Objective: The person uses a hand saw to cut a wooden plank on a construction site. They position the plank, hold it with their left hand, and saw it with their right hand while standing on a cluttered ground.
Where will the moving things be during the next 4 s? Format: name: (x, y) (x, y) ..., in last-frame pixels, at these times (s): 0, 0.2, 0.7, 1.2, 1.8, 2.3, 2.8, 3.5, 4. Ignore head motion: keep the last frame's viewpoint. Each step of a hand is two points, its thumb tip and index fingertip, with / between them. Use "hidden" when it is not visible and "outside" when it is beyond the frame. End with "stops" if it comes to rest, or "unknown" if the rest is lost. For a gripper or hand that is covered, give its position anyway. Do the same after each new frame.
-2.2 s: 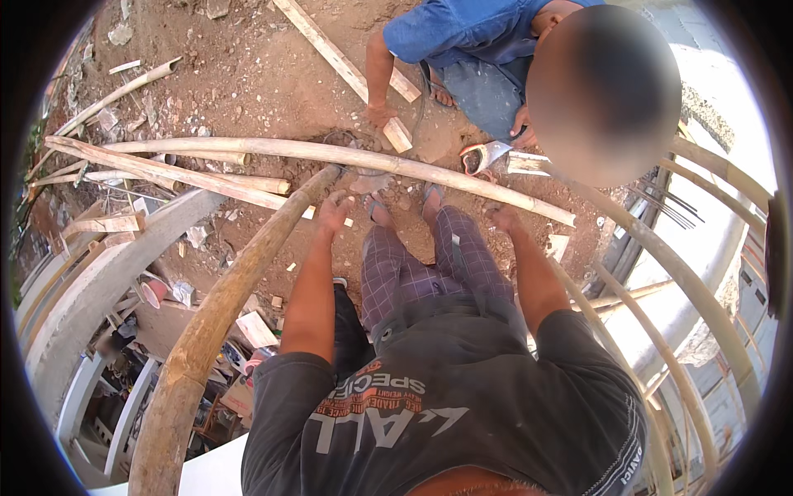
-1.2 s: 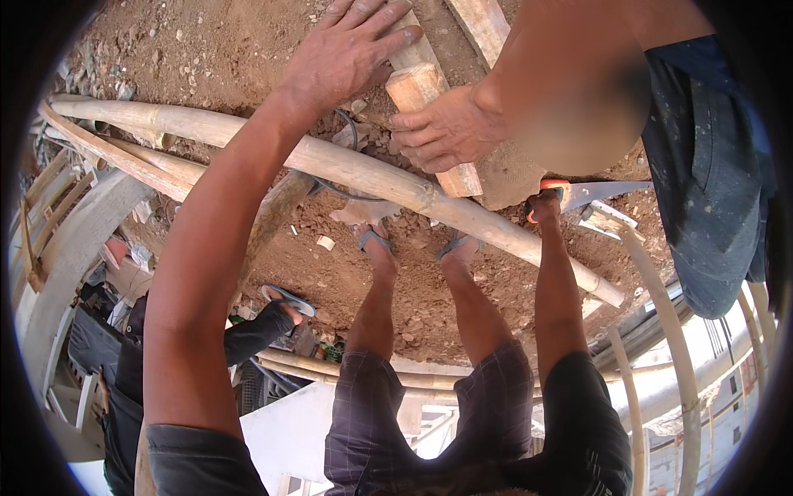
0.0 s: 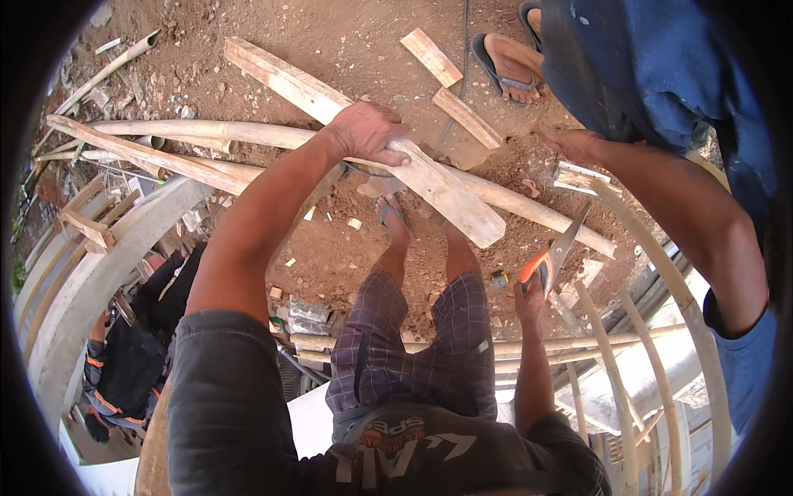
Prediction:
long wooden plank: (365, 134) (409, 181) outside outside (228, 457) (202, 435) (158, 418) (121, 383) (115, 372)
hand saw with orange handle: (556, 254) (543, 285) (543, 279) hidden hidden (255, 267) (161, 298) (139, 285) (120, 278)
left hand: (404, 160)/(401, 134) (440, 182)/(427, 148) (538, 432)/(542, 325) (345, 462)/(343, 411) (235, 440)/(230, 412) (220, 431)/(216, 405) (175, 419)/(171, 394) (133, 382)/(134, 366) (124, 372)/(130, 362)
right hand: (517, 282)/(528, 273) (503, 310)/(517, 300) (529, 291)/(531, 287) (548, 230)/(553, 235) (413, 255)/(430, 254) (249, 296)/(259, 279) (164, 315)/(167, 302) (139, 302)/(138, 290) (118, 290)/(118, 280)

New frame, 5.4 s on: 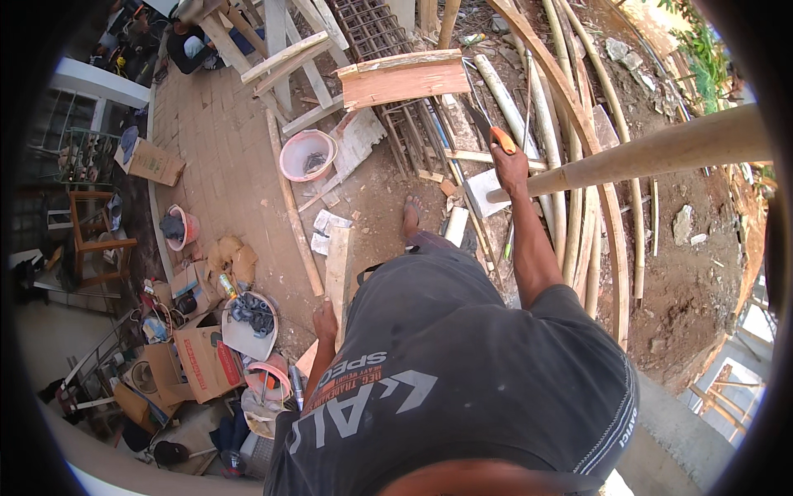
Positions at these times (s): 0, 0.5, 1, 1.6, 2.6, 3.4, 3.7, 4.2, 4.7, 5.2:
long wooden plank: (336, 279) (311, 191) (338, 120) (387, 108) (426, 108) (426, 107) (428, 108) (428, 107) (430, 108) (427, 96)
hand saw with orange handle: (486, 126) (448, 65) (488, 100) (506, 165) (476, 151) (475, 120) (474, 129) (476, 147) (477, 140) (468, 125)
left hand: (326, 299)/(332, 312) (303, 212)/(311, 229) (337, 140)/(332, 148) (433, 135)/(419, 136) (456, 127)/(442, 137) (457, 129)/(445, 136) (456, 131)/(444, 131) (456, 132)/(443, 130) (456, 132)/(442, 131) (434, 107)/(430, 102)
right hand: (493, 146)/(497, 144) (474, 103)/(478, 101) (516, 138)/(523, 135) (507, 207)/(512, 213) (477, 185)/(485, 191) (475, 138)/(479, 143) (476, 148)/(480, 154) (479, 176)/(483, 180) (479, 162)/(484, 165) (467, 146)/(470, 150)

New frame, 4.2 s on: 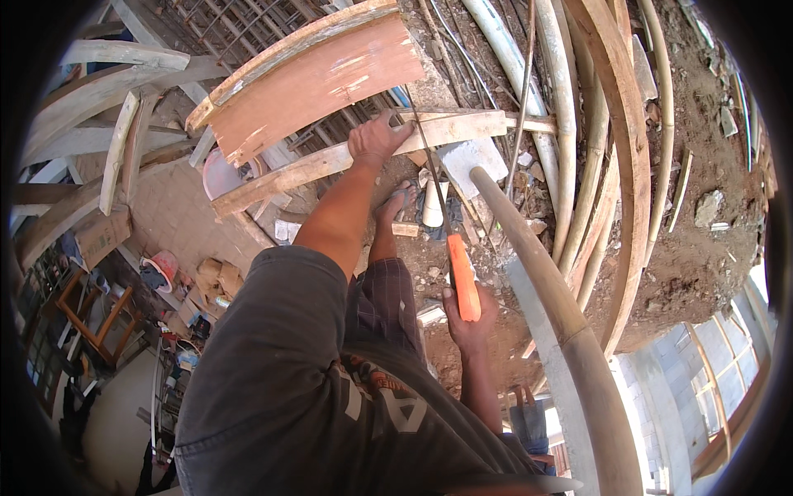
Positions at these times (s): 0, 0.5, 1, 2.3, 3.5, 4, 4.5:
long wooden plank: (347, 154) (350, 153) (333, 166) stops
hand saw with orange handle: (442, 208) (443, 210) (427, 163) (426, 153) (417, 120) (421, 118) (419, 126)
reddish plywood panel with wooden batten: (310, 81) (310, 81) (305, 80) (220, 36) (221, 27) stops
left hand: (412, 127)/(391, 116) (413, 125)/(390, 120) (365, 99)/(357, 87) (181, 18)/(155, 27) (317, 237)/(294, 230) (235, 349)/(225, 323) (376, 113)/(365, 90)
right hand: (444, 292)/(452, 290) (443, 284)/(452, 278) (427, 217)/(434, 214) (430, 218)/(438, 222) (427, 180)/(436, 180) (438, 170)/(442, 170) (425, 177)/(434, 176)

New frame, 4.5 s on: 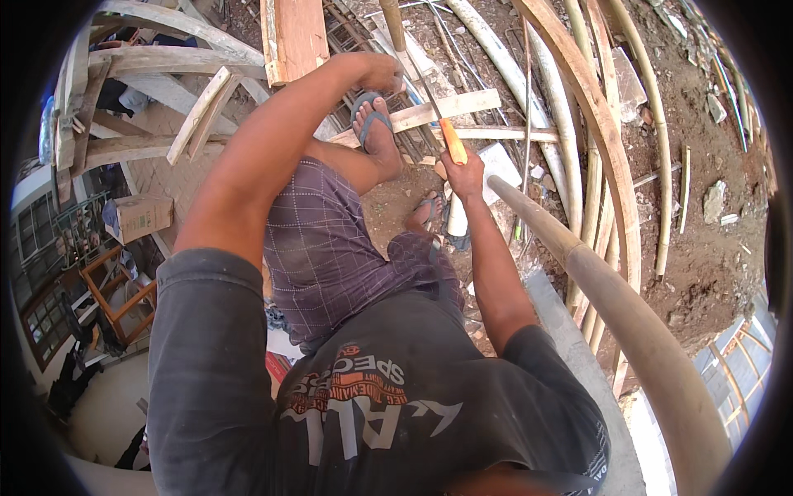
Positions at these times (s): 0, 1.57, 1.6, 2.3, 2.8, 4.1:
long wooden plank: (399, 120) (384, 138) stops
hand saw with orange handle: (437, 114) (466, 192) (468, 195) (442, 119) (453, 151) (437, 112)
left hand: (405, 92)/(399, 83) (409, 129)/(408, 125) stops
right hand: (442, 152)/(450, 155) (467, 230)/(472, 226) (474, 252)/(479, 245) (448, 161)/(452, 169) (459, 200)/(463, 203) (447, 157)/(456, 168)

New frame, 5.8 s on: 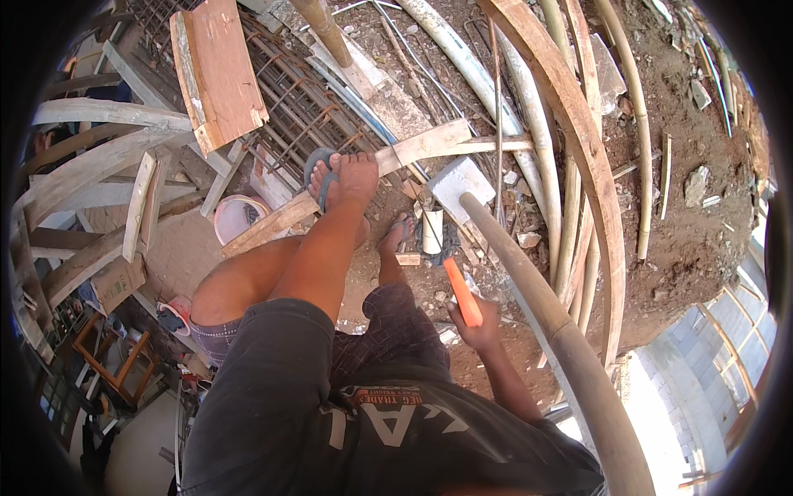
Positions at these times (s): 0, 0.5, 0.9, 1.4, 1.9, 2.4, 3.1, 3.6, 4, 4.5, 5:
hand saw with orange handle: (436, 238) (424, 219) (388, 141) (388, 138) (394, 152) (409, 182) (394, 158) (391, 145) (416, 200) (435, 242) (446, 271)
right hand: (450, 306)/(454, 292) (436, 280)/(440, 272) (395, 180)/(407, 182) (393, 179)/(406, 182) (399, 193)/(411, 195) (417, 231)/(425, 232) (397, 201)/(406, 199) (393, 184)/(404, 185) (425, 249)/(432, 246) (444, 302)/(448, 296) (457, 333)/(458, 320)

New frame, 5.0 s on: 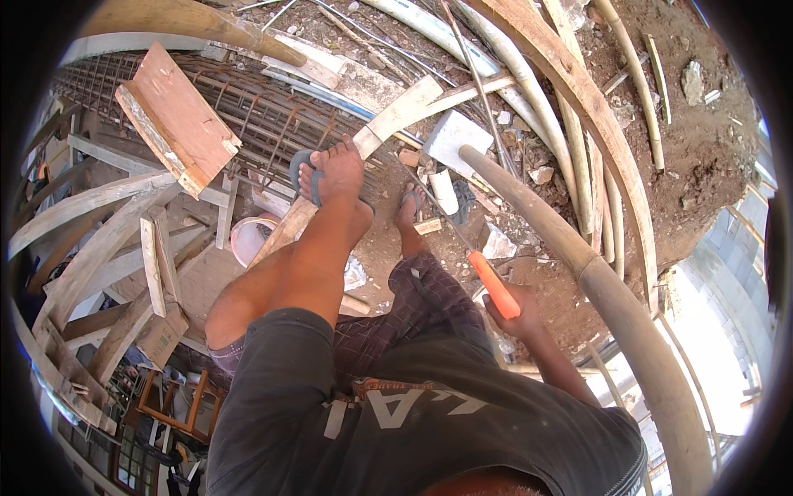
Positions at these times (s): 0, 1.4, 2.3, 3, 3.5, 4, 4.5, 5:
long wooden plank: (339, 165) (339, 165) (335, 167) (333, 172) (308, 200) (303, 205) (323, 157) (332, 162)
hand saw with orange handle: (456, 233) (357, 122) (440, 205) (394, 153) (482, 203) (473, 212) (491, 202) (498, 212)
left hand: (358, 161)/(342, 136) (347, 154)/(340, 139) (352, 152)/(341, 135) (354, 156)/(343, 137) (319, 132)/(303, 121) (303, 197)/(294, 190) (327, 168)/(308, 149) (341, 160)/(325, 139)
right hand: (483, 294)/(482, 280) (370, 162)/(383, 156) (464, 261)/(465, 249) (411, 192)/(421, 189) (496, 248)/(502, 245) (489, 256)/(496, 253) (498, 249)/(505, 246) (503, 266)/(508, 269)

